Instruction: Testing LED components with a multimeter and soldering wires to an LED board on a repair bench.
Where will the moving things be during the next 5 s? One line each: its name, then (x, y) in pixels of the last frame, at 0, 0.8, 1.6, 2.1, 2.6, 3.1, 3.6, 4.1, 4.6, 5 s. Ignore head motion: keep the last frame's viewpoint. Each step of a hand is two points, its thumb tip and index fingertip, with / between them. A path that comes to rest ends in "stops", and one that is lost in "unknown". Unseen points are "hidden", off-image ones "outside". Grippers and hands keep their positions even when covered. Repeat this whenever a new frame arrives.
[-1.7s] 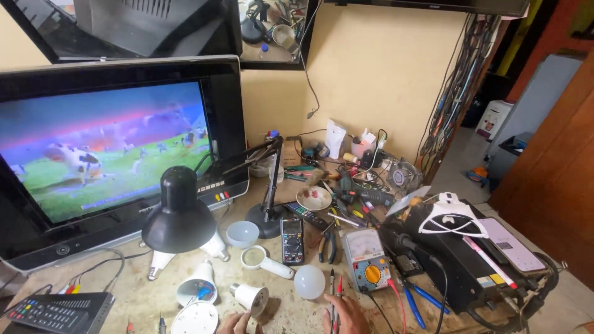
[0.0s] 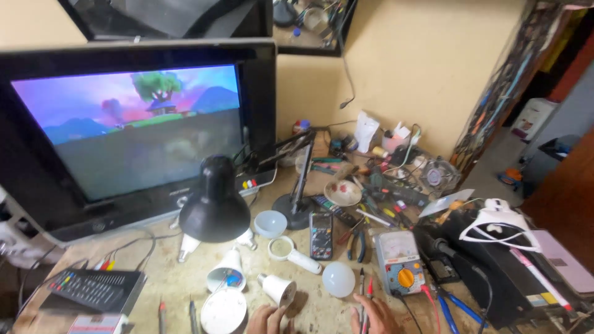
LED tester probe, grey with red tip and lead: (162, 317) (162, 317) (162, 317) (162, 317) outside outside outside outside outside outside
LED tester probe, grey with black tip and lead: (193, 317) (193, 317) (193, 317) (193, 317) outside outside outside outside (281, 318) (274, 317)
multimeter probe with black tip and lead: (361, 297) (350, 303) (360, 300) (354, 315) (352, 305) stops
left hand: (289, 316)/(284, 307) (243, 328)/(193, 304) outside outside outside outside outside outside (195, 328)/(203, 326) (194, 328)/(201, 328)
right hand: (354, 309)/(354, 297) (353, 311)/(353, 296) (362, 305)/(364, 294) (356, 308)/(357, 298) (379, 304)/(374, 292) outside outside outside (262, 314)/(263, 306) (254, 311)/(255, 303)

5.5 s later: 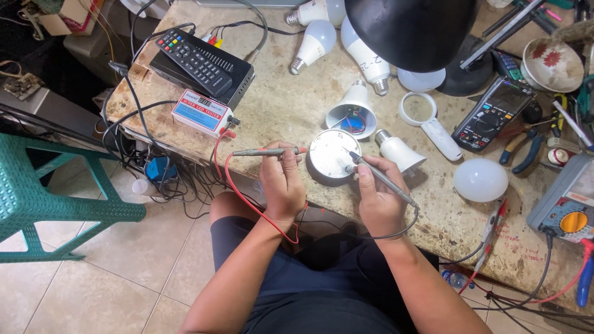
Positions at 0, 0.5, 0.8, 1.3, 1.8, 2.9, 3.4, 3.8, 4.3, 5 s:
LED tester probe, grey with red tip and lead: (271, 152) (284, 159) (286, 160) (280, 158) (283, 158) (304, 146) (306, 146) (309, 147) (301, 145) (302, 145)
LED tester probe, grey with black tip and lead: (382, 178) (381, 176) (381, 176) (392, 175) (394, 176) (403, 184) (401, 185) (399, 187) (390, 188) (385, 185)
left hand: (288, 149)/(293, 148) (301, 157)/(304, 157) (305, 157)/(306, 159) (300, 155)/(303, 155) (300, 155)/(302, 154) (321, 146)/(325, 148) (324, 147)/(323, 147) (329, 147)/(328, 149) (317, 145)/(319, 149) (320, 145)/(321, 149)
right hand: (362, 166)/(366, 160) (357, 164)/(356, 162) (357, 163)/(356, 161) (374, 160)/(374, 157) (377, 161)/(379, 157) (385, 168)/(386, 164) (379, 171)/(380, 168) (377, 170)/(377, 166) (368, 172)/(370, 169) (366, 173)/(370, 170)

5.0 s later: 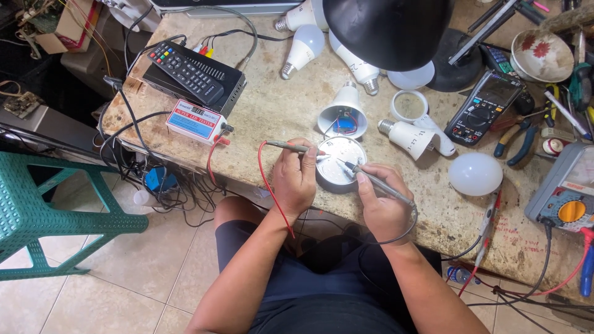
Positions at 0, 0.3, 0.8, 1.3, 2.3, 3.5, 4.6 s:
LED tester probe, grey with black tip and lead: (380, 184) (381, 183) (394, 181) stops
right hand: (361, 172)/(364, 169) (363, 172)/(366, 168) (374, 169)/(376, 164) (377, 169)/(379, 165) stops

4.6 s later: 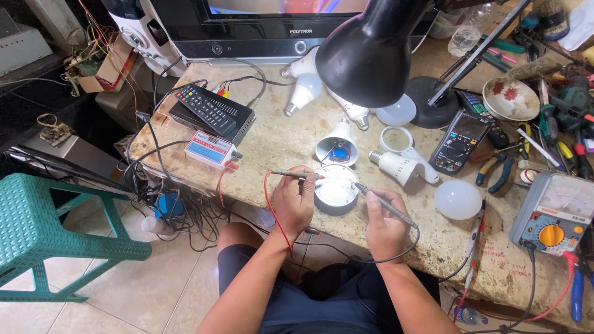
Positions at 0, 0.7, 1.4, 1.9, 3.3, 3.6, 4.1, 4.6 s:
LED tester probe, grey with red tip and lead: (297, 174) (297, 175) (298, 175) (298, 174) (310, 180) stops
left hand: (316, 175)/(315, 176) (315, 174)/(315, 176) (314, 173)/(314, 175) (314, 174)/(314, 176) (330, 180)/(327, 180) stops

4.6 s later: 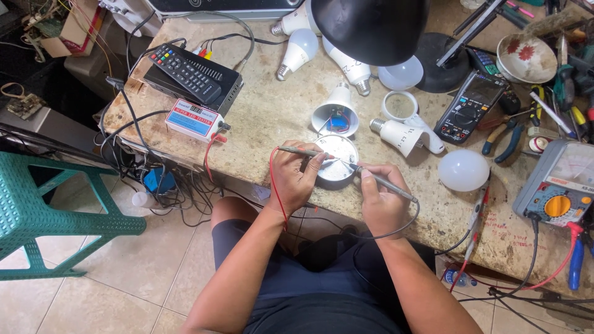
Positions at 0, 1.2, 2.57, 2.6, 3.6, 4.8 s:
LED tester probe, grey with red tip and lead: (305, 152) (305, 151) (294, 215) (292, 222) (253, 116) (248, 120)
LED tester probe, grey with black tip and lead: (384, 182) (384, 181) (354, 218) (349, 219) (262, 104) (256, 111)
multimeter probe with red tip and lead: (481, 220) (481, 220) (481, 220) (481, 220) (481, 220) (513, 227)
multimeter probe with black tip and lead: (479, 206) (479, 206) (479, 206) (479, 206) (479, 206) (492, 213)
left hand: (328, 153)/(323, 154) (327, 152)/(324, 153) (311, 203)/(315, 186) (311, 211)/(316, 192) (267, 119)/(267, 92) (426, 179)/(456, 129)
right hand: (362, 170)/(362, 171) (362, 171)/(363, 172) (355, 203)/(347, 191) (353, 211)/(340, 194) (477, 223)/(500, 207) (489, 247)/(501, 236)

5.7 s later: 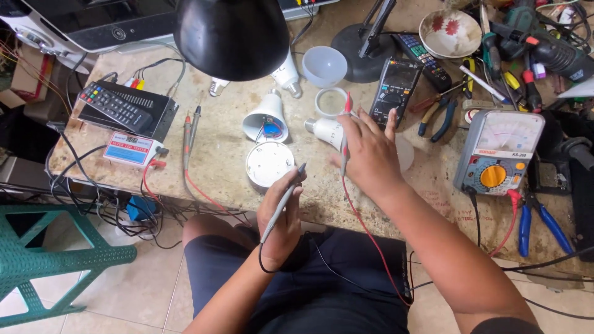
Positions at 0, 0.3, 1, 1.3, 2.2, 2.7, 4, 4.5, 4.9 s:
multimeter probe with red tip and lead: (346, 135) (392, 116) (326, 122) (319, 130) (331, 124) (350, 131) (342, 144) stops
multimeter probe with black tip and lead: (283, 202) (268, 200) (237, 194) (242, 196) (270, 158) (259, 148) (253, 145) stops
small white LED bulb body without dome: (328, 132) (357, 113) (309, 129) (305, 133) (312, 125) (302, 117) stops
left hand: (299, 187)/(297, 168) (168, 185)/(191, 182) (255, 173)/(249, 163) (257, 174)/(252, 158) (289, 142)/(289, 132) (278, 129)/(280, 122) (277, 134)/(278, 132) stops
right hand: (328, 157)/(337, 121) (358, 144)/(364, 99) (301, 143)/(316, 100) (293, 148)/(310, 109) (299, 142)/(323, 103) (332, 119)/(337, 98) (311, 135)/(312, 133) stops

